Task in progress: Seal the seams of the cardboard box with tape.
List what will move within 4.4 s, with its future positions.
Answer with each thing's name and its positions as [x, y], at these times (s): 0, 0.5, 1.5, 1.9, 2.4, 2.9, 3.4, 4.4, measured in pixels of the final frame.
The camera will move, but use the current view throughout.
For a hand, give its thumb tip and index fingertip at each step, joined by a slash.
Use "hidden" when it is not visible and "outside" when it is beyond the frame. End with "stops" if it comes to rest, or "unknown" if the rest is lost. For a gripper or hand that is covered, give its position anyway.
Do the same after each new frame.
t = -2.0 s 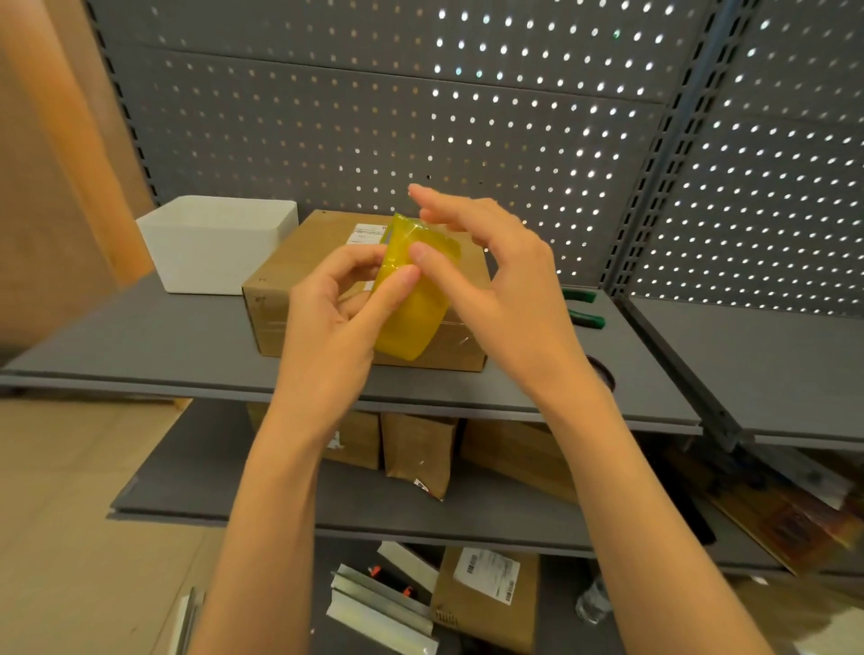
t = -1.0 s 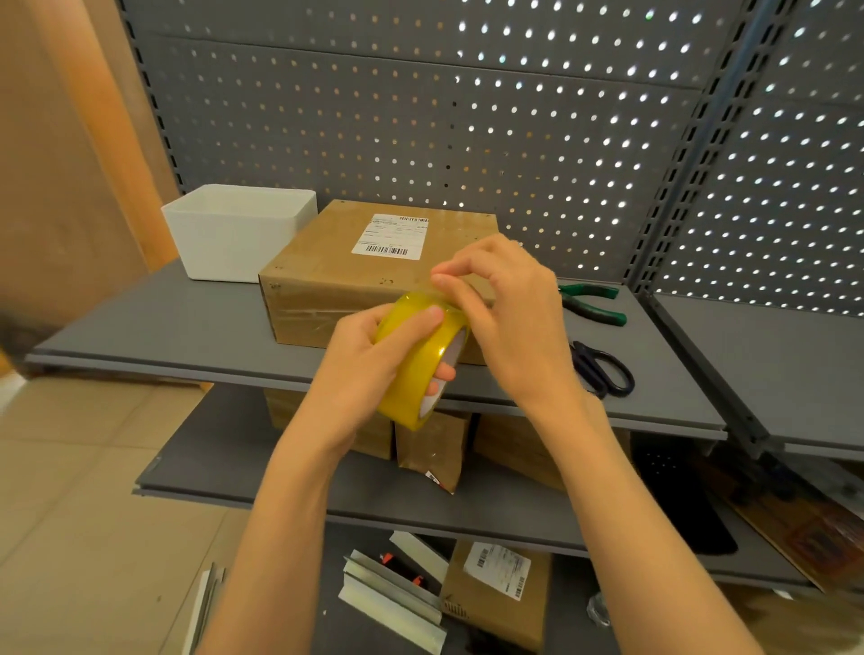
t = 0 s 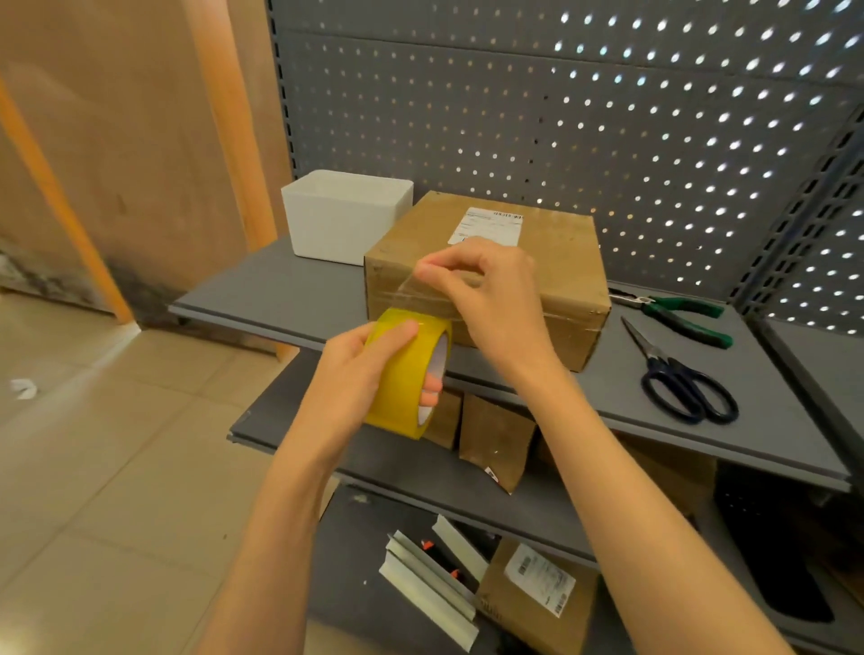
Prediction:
yellow packing tape roll: [406, 373] [358, 333] [361, 315] [360, 314] [357, 311] [360, 318] [353, 353] [339, 378]
left hand: [418, 319]/[435, 335] [380, 264]/[394, 298] [374, 262]/[399, 281] [374, 263]/[397, 282] [371, 260]/[399, 274] [372, 278]/[391, 312] [368, 285]/[382, 324] [360, 313]/[366, 341]
right hand: [422, 260]/[416, 260] [388, 204]/[384, 203] [388, 222]/[386, 223] [412, 220]/[405, 204] [380, 232]/[376, 233] [377, 244]/[386, 227] [371, 242]/[385, 222] [373, 243]/[386, 220]

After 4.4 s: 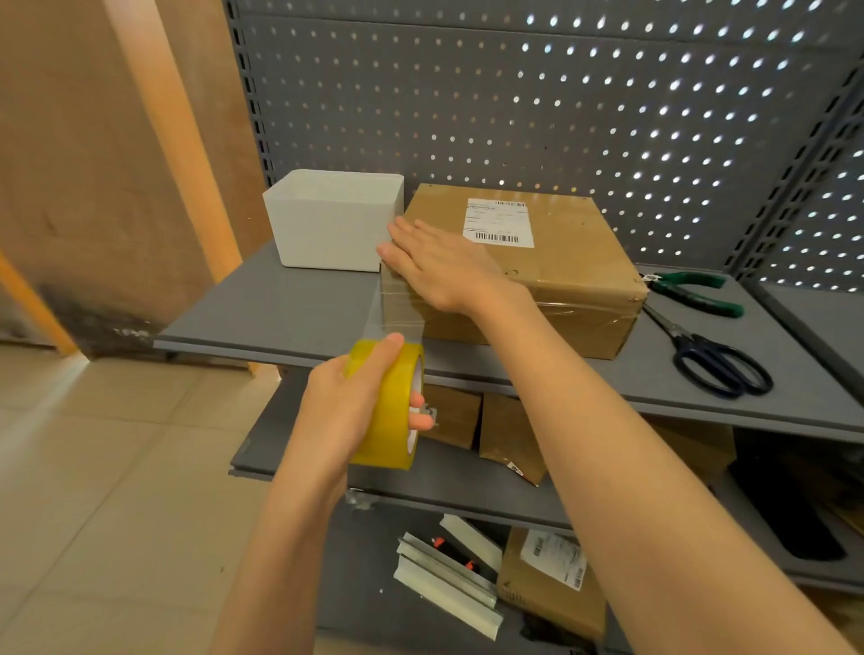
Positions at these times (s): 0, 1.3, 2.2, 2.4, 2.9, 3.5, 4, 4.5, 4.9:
dark blue-handled scissors: [707, 357] [707, 357] [707, 357] [707, 357] [707, 357] [707, 357] [692, 347] [709, 252] [544, 289]
left hand: [399, 329]/[406, 359] [383, 315]/[367, 312] [379, 305]/[384, 308] [381, 304]/[379, 310] [382, 306]/[383, 310] [385, 304]/[379, 309] [385, 303]/[383, 308] [384, 302]/[384, 305] [383, 301]/[390, 301]
right hand: [387, 248]/[393, 220] [386, 246]/[391, 220] [385, 245]/[390, 219] [387, 244]/[390, 216] [452, 206]/[447, 199] [688, 282]/[669, 299] [693, 354]/[723, 356] [711, 271]/[722, 265] [536, 315]/[563, 290]

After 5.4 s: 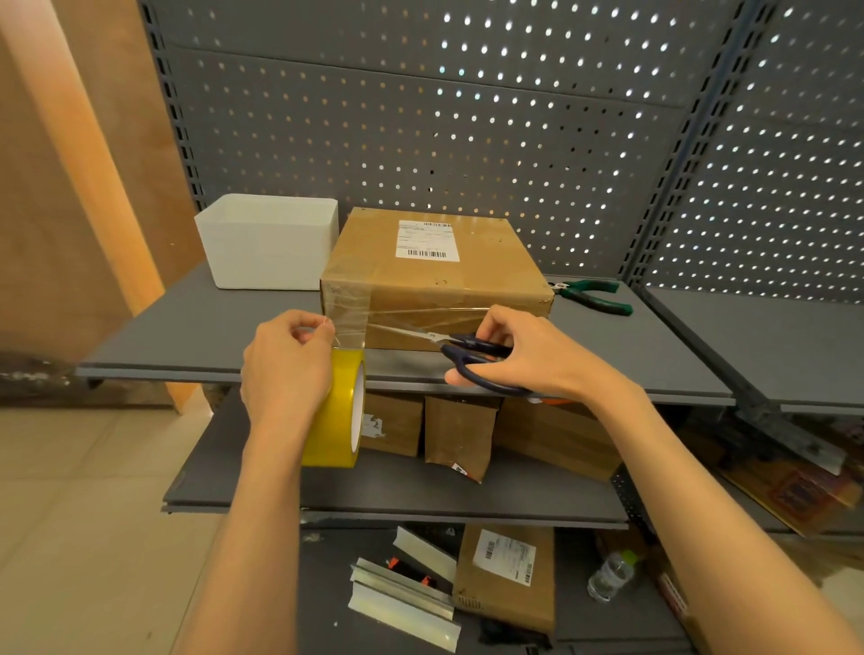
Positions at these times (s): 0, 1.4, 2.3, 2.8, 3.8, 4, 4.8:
yellow packing tape roll: [332, 408] [333, 408] [329, 409] [324, 418] [370, 404] [381, 405] [264, 360]
dark blue-handled scissors: [462, 351] [416, 337] [415, 341] [411, 355] [579, 320] [571, 349] [593, 362]
left hand: [320, 312]/[326, 314] [318, 313]/[329, 316] [312, 320]/[291, 344] [309, 333]/[299, 382] [374, 330]/[366, 359] [382, 332]/[377, 354] [272, 327]/[265, 342]
right hand: [444, 368]/[473, 343] [403, 351]/[436, 348] [403, 358]/[436, 355] [397, 372]/[430, 365] [585, 331]/[595, 336] [581, 354]/[592, 352] [513, 265]/[504, 253]

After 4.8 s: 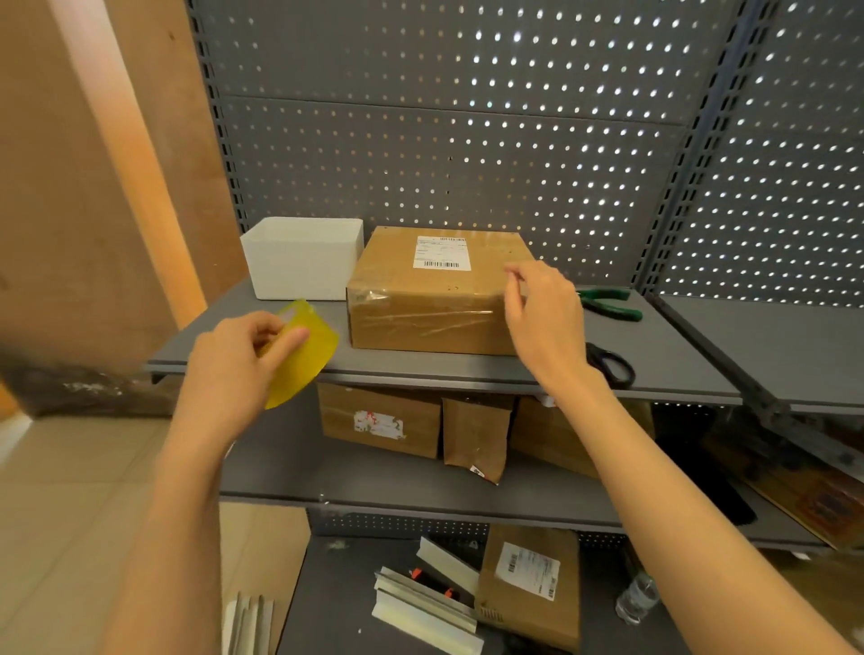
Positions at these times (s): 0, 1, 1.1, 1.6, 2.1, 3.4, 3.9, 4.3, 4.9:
yellow packing tape roll: [297, 354] [242, 322] [242, 322] [242, 322] [242, 322] [242, 322] [242, 322] [242, 322] [257, 307]
left hand: [304, 325]/[298, 339] [356, 275]/[362, 253] [375, 289]/[385, 271] [364, 275]/[376, 264] [370, 310]/[376, 267] [364, 293]/[377, 262] [363, 295]/[369, 262] [304, 296]/[287, 265] [273, 302]/[262, 295]
right hand: [515, 271]/[507, 261] [373, 270]/[367, 254] [372, 281]/[366, 264] [377, 264]/[375, 277] [373, 303]/[387, 274] [372, 295]/[375, 259] [380, 316]/[377, 260] [380, 301]/[385, 252] [348, 308]/[338, 280]

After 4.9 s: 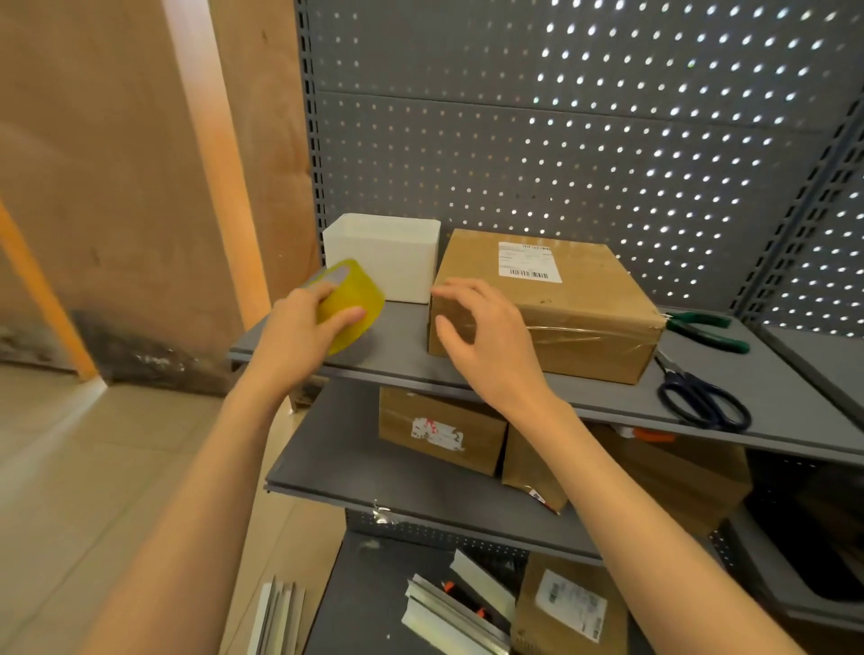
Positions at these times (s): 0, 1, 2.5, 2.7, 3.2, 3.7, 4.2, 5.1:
yellow packing tape roll: [344, 305] [354, 373] [563, 401] [589, 382] [596, 354] [577, 360] [565, 362] [562, 368]
left hand: [361, 302]/[348, 293] [369, 377]/[379, 358] [573, 344]/[569, 380] [619, 361]/[596, 348] [622, 307]/[609, 314] [592, 302]/[590, 328] [576, 307]/[574, 329] [574, 328]/[572, 342]
right hand: [439, 314]/[430, 284] [369, 324]/[347, 301] [541, 305]/[548, 308] [560, 291]/[563, 293] [546, 283]/[554, 284] [538, 276]/[542, 278] [530, 287]/[521, 278] [526, 300]/[503, 279]

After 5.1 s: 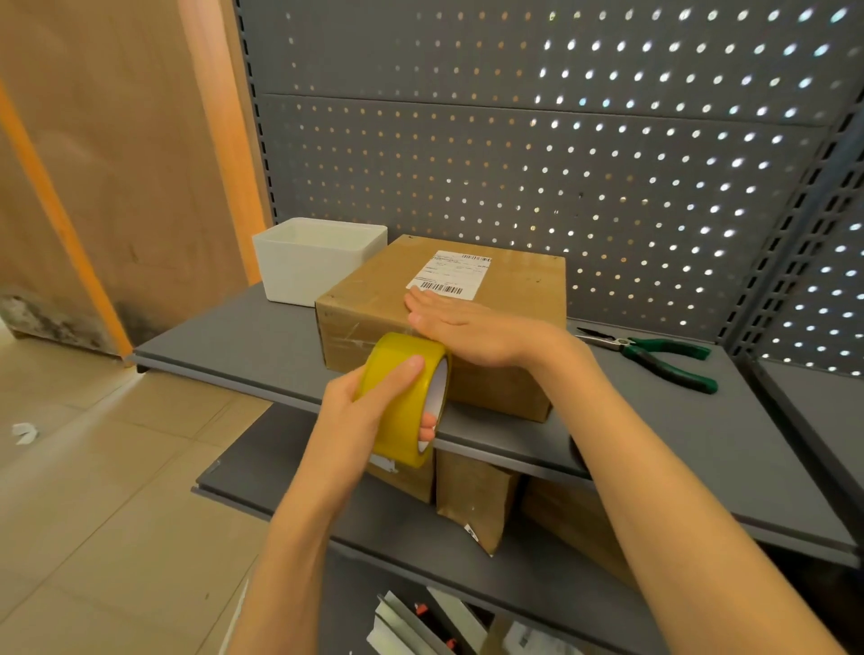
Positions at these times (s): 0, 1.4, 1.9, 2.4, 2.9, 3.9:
yellow packing tape roll: [404, 400] [409, 452] [408, 454] [408, 450] stops
dark blue-handled scissors: [598, 460] [598, 460] [598, 460] [598, 460] [598, 460] [582, 439]
left hand: [420, 354]/[429, 370] [432, 390]/[439, 427] [442, 381]/[405, 362] [427, 361]/[407, 353] stops
right hand: [412, 317]/[408, 292] [420, 324]/[412, 290] [416, 328]/[410, 291] [417, 325]/[407, 287] [421, 328]/[417, 287] [615, 405]/[632, 409]

